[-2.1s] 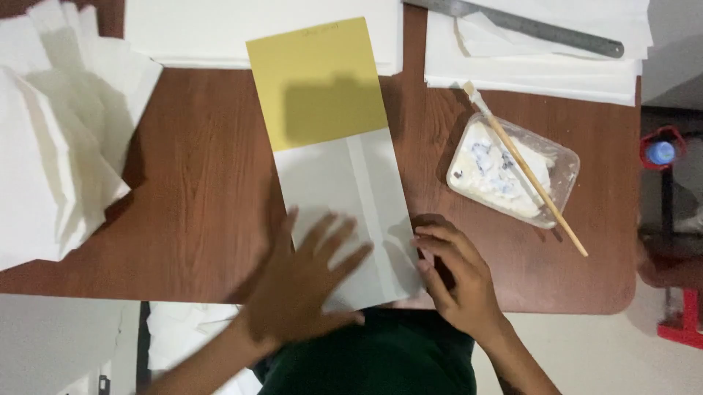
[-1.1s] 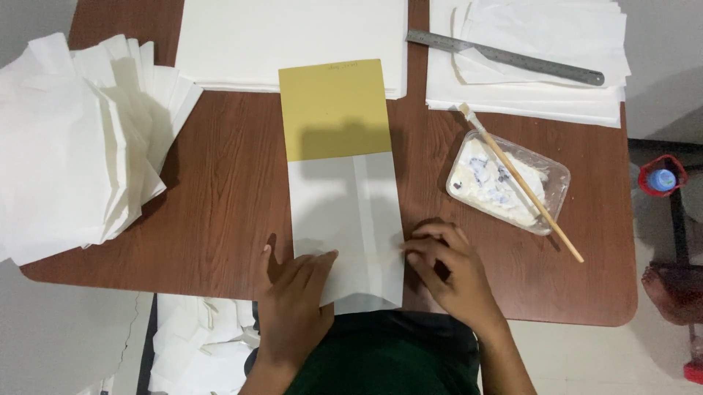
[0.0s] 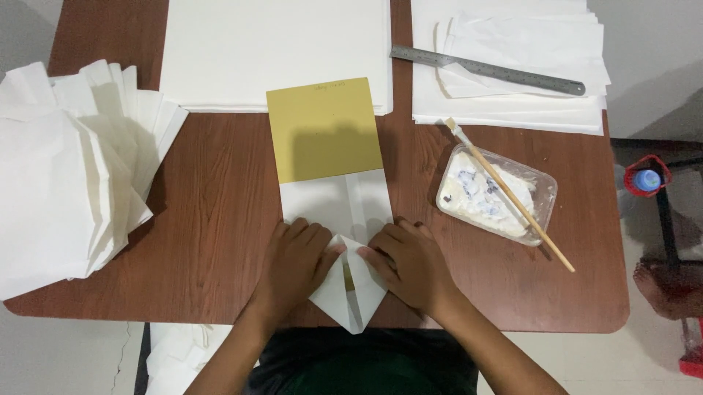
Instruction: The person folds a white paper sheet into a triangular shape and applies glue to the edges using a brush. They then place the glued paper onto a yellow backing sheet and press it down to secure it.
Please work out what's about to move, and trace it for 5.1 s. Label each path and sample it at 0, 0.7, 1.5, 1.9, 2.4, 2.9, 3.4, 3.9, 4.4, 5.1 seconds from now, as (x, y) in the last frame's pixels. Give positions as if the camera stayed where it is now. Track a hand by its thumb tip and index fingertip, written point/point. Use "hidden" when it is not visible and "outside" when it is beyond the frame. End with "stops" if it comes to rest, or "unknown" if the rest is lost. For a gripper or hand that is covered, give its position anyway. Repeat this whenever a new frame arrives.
left hand: (341, 244)/(329, 246) (336, 238)/(332, 237) (338, 222)/(335, 224) (339, 241)/(330, 239) (323, 253)/(318, 256) (318, 256)/(316, 256) (317, 258)/(315, 259) (326, 270)/(321, 271) (324, 260)/(309, 261) (319, 258)/(318, 249)
right hand: (363, 250)/(372, 253) (351, 233)/(358, 234) (354, 233)/(360, 234) (360, 236)/(368, 235) (378, 250)/(376, 243) (369, 253)/(370, 240) (371, 253)/(366, 251) (359, 254)/(372, 258) (370, 260)/(378, 249) (368, 256)/(371, 245)

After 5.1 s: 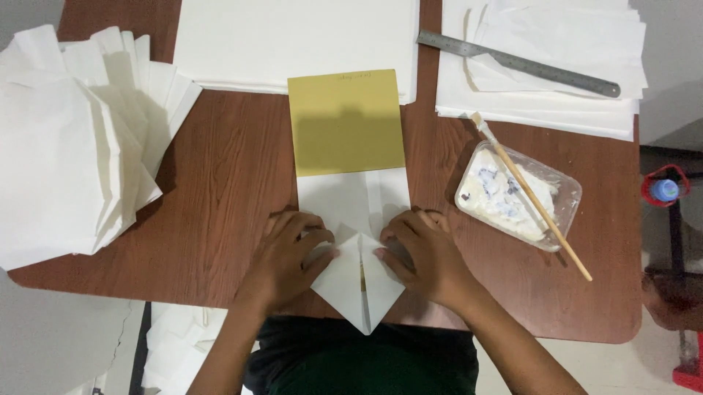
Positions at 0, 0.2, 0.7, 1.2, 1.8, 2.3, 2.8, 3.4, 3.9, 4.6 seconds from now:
yellow card sheet: (346, 122) (352, 123) (348, 123) (348, 122) (350, 125) (351, 125) (353, 127) (355, 135) (355, 136) (362, 138)
left hand: (330, 249)/(330, 241) (327, 248)/(331, 240) (329, 253)/(324, 257) (330, 254)/(327, 257) (341, 258)/(333, 260) (343, 265)/(347, 263) (325, 284)/(329, 266) (352, 336)/(350, 302) (346, 319)/(352, 302) (339, 320)/(346, 314)
right hand: (381, 251)/(384, 239) (387, 247)/(384, 236) (391, 251)/(394, 251) (395, 252)/(394, 255) (362, 257)/(398, 259) (360, 279)/(395, 259) (380, 274)/(383, 277) (383, 263)/(370, 246) (398, 331)/(390, 320) (387, 326)/(384, 322)

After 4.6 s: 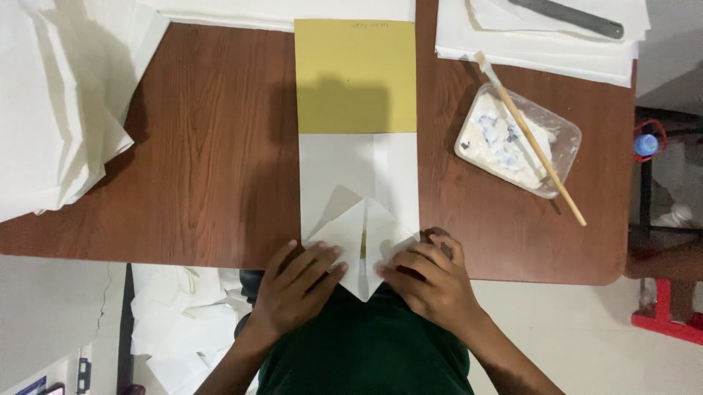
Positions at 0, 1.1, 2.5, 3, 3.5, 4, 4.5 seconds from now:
folded white paper sleeve: (360, 208) (362, 192) (360, 174) (358, 173) (359, 175) (359, 174) (355, 168)
yellow card sheet: (356, 77) (354, 69) (357, 54) (355, 51) (357, 42) (354, 41) (350, 38)
left hand: (335, 272)/(342, 265) (355, 245)/(350, 245) (344, 240)/(336, 226) (341, 238)/(341, 211) (350, 207)/(367, 157) (348, 206)/(362, 151) (340, 236)/(335, 228)
right hand: (384, 276)/(381, 272) (377, 247)/(385, 246) (366, 244)/(366, 224) (364, 260)/(348, 240) (366, 267)/(352, 243) (354, 261)/(358, 257) (350, 236)/(349, 228)

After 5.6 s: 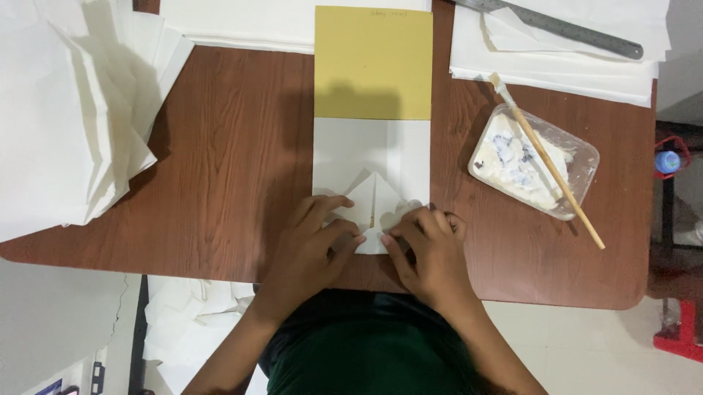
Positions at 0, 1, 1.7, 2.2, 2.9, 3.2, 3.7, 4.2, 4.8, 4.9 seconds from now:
folded white paper sleeve: (371, 187) (376, 185) (375, 191) (374, 197) (370, 210) (377, 204) (383, 205) stops
yellow card sheet: (372, 64) (390, 61) (390, 60) (381, 72) (372, 71) stops
wooden-handled glue brush: (547, 161) (547, 161) (547, 161) (542, 138) (614, 151) outside (664, 116) (609, 155) (645, 192) (668, 173)
clear plastic glue tub: (534, 161) (534, 161) (534, 161) (534, 161) (534, 161) (534, 161) (541, 160) (509, 171) stops
left hand: (359, 235)/(355, 235) (349, 217)/(356, 217) (374, 293)/(365, 207) (374, 273)/(361, 225) (343, 261)/(354, 223) (428, 232)/(439, 196) (480, 183)/(537, 88) (466, 203)/(503, 119) (460, 205)/(502, 120) (457, 205)/(501, 119)
right hand: (385, 236)/(392, 237) (401, 219)/(404, 219) (372, 288)/(392, 224) (542, 149)/(562, 129) (631, 123)/(616, 94) (670, 48)/(632, 70) (579, 101)/(573, 115) (568, 126)/(550, 142) (591, 136)/(550, 146) (614, 134)/(579, 142)

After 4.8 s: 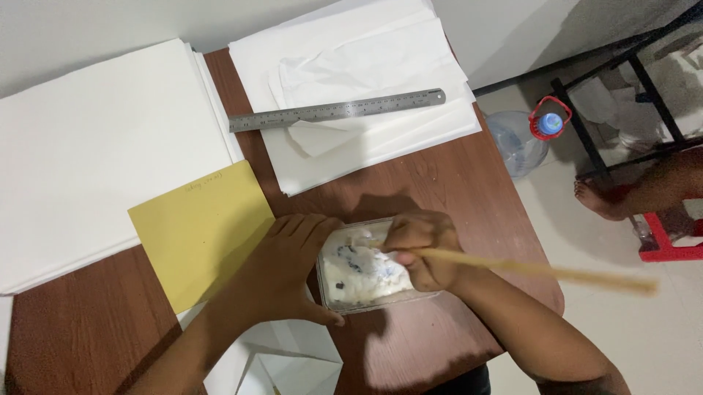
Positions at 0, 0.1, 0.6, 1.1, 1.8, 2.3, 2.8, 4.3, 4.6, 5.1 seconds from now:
wooden-handled glue brush: (483, 263) (489, 245) (393, 176) (447, 221) (408, 188) (420, 190) (508, 150) outside outside (317, 301)
clear plastic glue tub: (377, 264) (377, 264) (378, 265) (377, 265) (377, 265) (377, 266) (386, 248) (375, 251) stops
left hand: (342, 329)/(343, 227) (340, 330)/(342, 226) (345, 330)/(340, 223) (343, 326)/(339, 226) (344, 326)/(339, 227) (342, 328)/(339, 228) (360, 318)/(340, 215) (268, 342)/(251, 340) (267, 344)/(251, 341) (269, 337)/(253, 336)
right hand: (399, 253)/(384, 252) (412, 250)/(400, 248) (387, 219)/(409, 244) (381, 230)/(409, 249) (375, 223)/(402, 242) (380, 216)/(409, 239) (457, 184)/(441, 208) outside/(306, 387) outside/(276, 393) (267, 362)/(276, 365)

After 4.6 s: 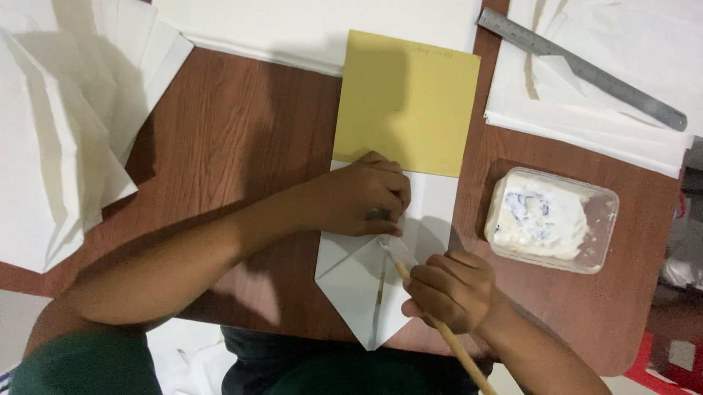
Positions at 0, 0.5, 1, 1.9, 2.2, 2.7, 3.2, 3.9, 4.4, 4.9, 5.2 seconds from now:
wooden-handled glue brush: (442, 326) (518, 232) (452, 323) (435, 315) (421, 329) (479, 310) (547, 213) (545, 242) (444, 318) (560, 311) (517, 308)
left hand: (405, 239)/(384, 228) (401, 235)/(383, 225) (402, 233)/(383, 224) stops
right hand: (403, 307)/(413, 286) (429, 256)/(418, 263) (415, 306)/(427, 292) (408, 314)/(423, 299) (384, 314)/(398, 293) (427, 293)/(421, 287) (454, 231)/(439, 239) (440, 240)/(435, 247) (422, 315)/(425, 302) (461, 289)/(467, 300) (444, 270)/(423, 258)

